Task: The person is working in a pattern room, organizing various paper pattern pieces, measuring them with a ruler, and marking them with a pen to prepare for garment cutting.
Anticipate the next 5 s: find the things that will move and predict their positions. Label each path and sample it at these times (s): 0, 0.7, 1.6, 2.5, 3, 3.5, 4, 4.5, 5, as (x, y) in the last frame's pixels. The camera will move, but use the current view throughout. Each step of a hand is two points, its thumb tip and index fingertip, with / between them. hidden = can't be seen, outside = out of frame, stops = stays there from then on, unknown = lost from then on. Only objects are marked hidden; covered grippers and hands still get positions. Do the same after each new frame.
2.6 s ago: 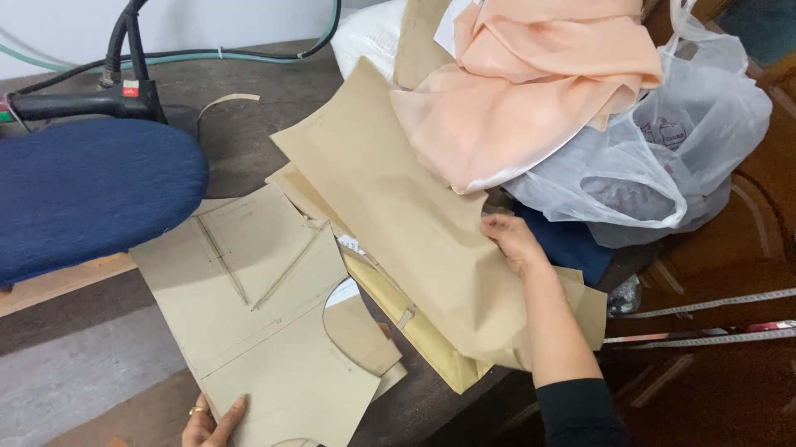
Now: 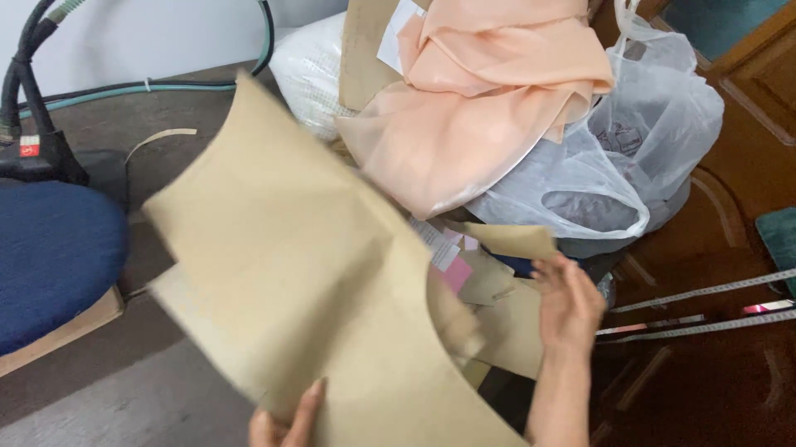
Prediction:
large curved brown paper pattern: (330, 279) (368, 241) (382, 255) stops
small tapered paper pattern: (504, 240) (517, 315) outside outside outside outside outside stops
left hand: (320, 386)/(303, 417) (418, 319)/(423, 357) outside outside outside outside outside outside outside
right hand: (568, 268)/(559, 260) (507, 297)/(494, 296) outside outside outside outside outside outside outside

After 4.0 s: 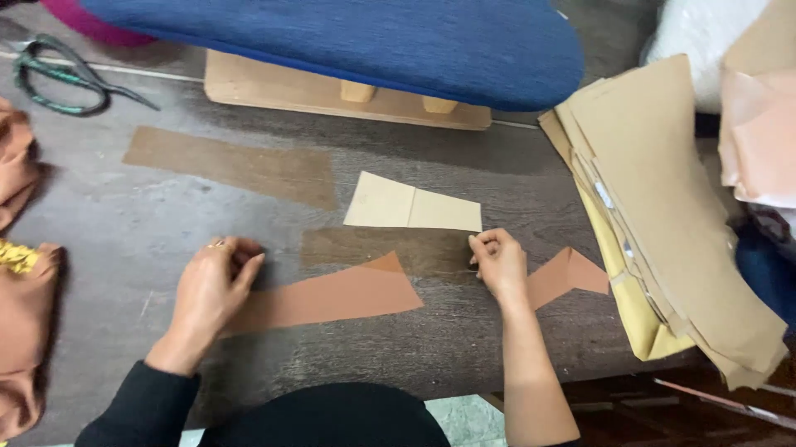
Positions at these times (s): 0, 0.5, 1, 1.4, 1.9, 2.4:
sheer brown fabric strip: (388, 250) (399, 249) (401, 250) (452, 171) (319, 157) (298, 158)
left hand: (260, 263)/(256, 256) (317, 252)/(312, 250) (325, 249)/(321, 247) (385, 163)/(381, 166) (247, 130)/(235, 138) (254, 318)/(233, 284)
right hand: (472, 240)/(476, 241) (474, 257)/(473, 258) (471, 254)/(472, 254) (532, 178)/(526, 177) (436, 135)/(440, 132) (464, 209)/(483, 192)

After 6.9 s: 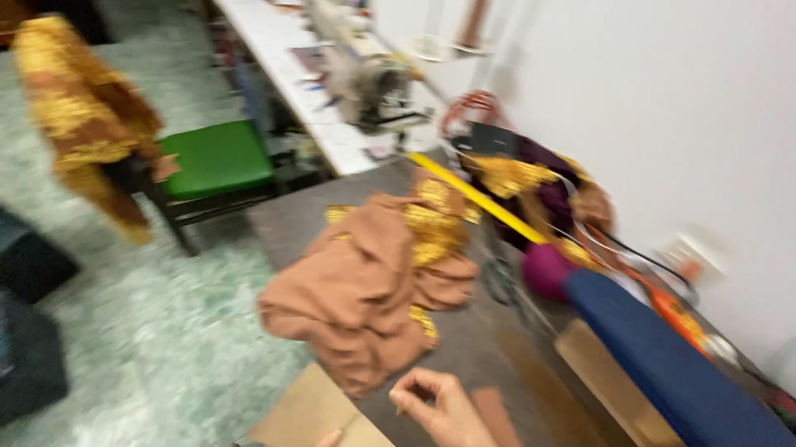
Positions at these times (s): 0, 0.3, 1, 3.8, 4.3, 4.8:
small tapered paper pattern: hidden (80, 387) outside hidden hidden outside
right hand: (392, 393)/(398, 402) (260, 272)/(260, 286) (142, 120)/(143, 131) (295, 14)/(298, 19) outside (262, 30)/(264, 39)

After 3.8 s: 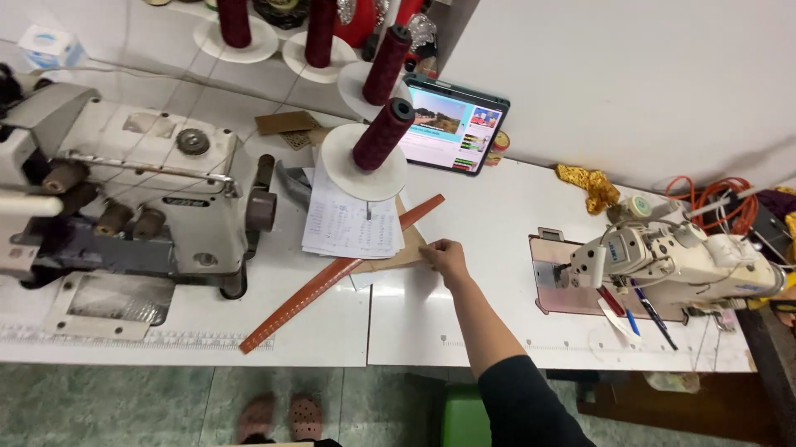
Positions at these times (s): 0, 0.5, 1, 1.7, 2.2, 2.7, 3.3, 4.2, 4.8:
small tapered paper pattern: hidden hidden (251, 359) (411, 360) (429, 323) outside outside outside outside
wide angular kraft paper sheet: (400, 252) (433, 230) (441, 294) (500, 355) (549, 392) outside hidden outside outside
right hand: (422, 250)/(427, 252) (476, 224)/(477, 229) (476, 346)/(475, 348) (419, 432)/(422, 441) outside/(497, 421) outside outside outside outside

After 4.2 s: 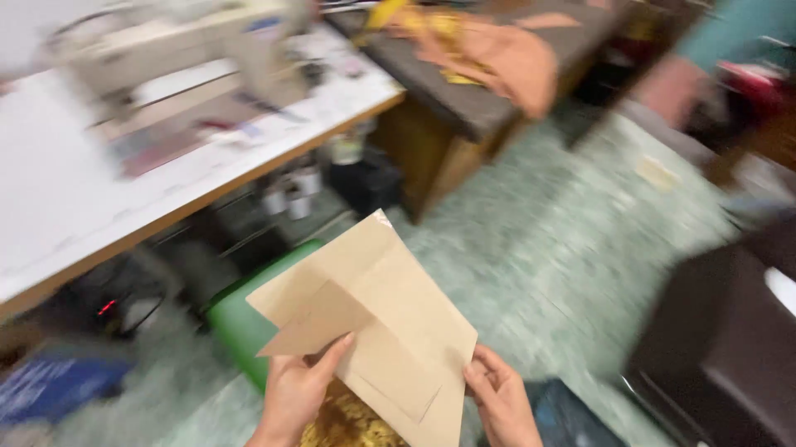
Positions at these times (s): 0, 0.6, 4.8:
small tapered paper pattern: (348, 335) (234, 396) (568, 37)
wide angular kraft paper sheet: (379, 317) (259, 349) (553, 34)
black pen: (271, 108) (271, 108) outside
left hand: (346, 337)/(330, 311) (229, 397)/(199, 402) (572, 33)/(558, 42)
right hand: (466, 367)/(454, 348) (342, 366)/(330, 352) outside/(561, 1)

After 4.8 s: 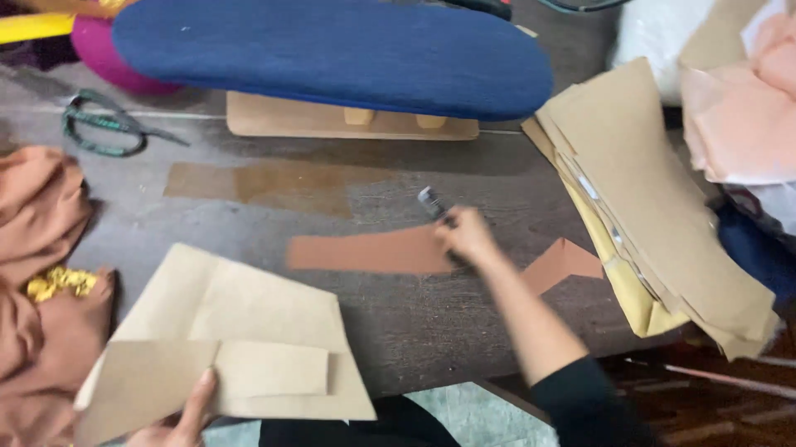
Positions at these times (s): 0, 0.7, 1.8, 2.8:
small tapered paper pattern: (211, 376) (274, 307) (302, 293) (300, 296)
long salmon fabric strip: (371, 252) (450, 221) stops
wide angular kraft paper sheet: (236, 325) (299, 277) (305, 266) (307, 271)
black pen: (443, 217) (393, 273) (384, 275) (404, 268)
left hand: (218, 376)/(182, 369) (269, 315)/(270, 315) (244, 296)/(248, 298) (195, 304)/(196, 294)
right hand: (438, 232)/(438, 228) (383, 301)/(387, 300) (360, 300)/(366, 293) (387, 278)/(388, 277)

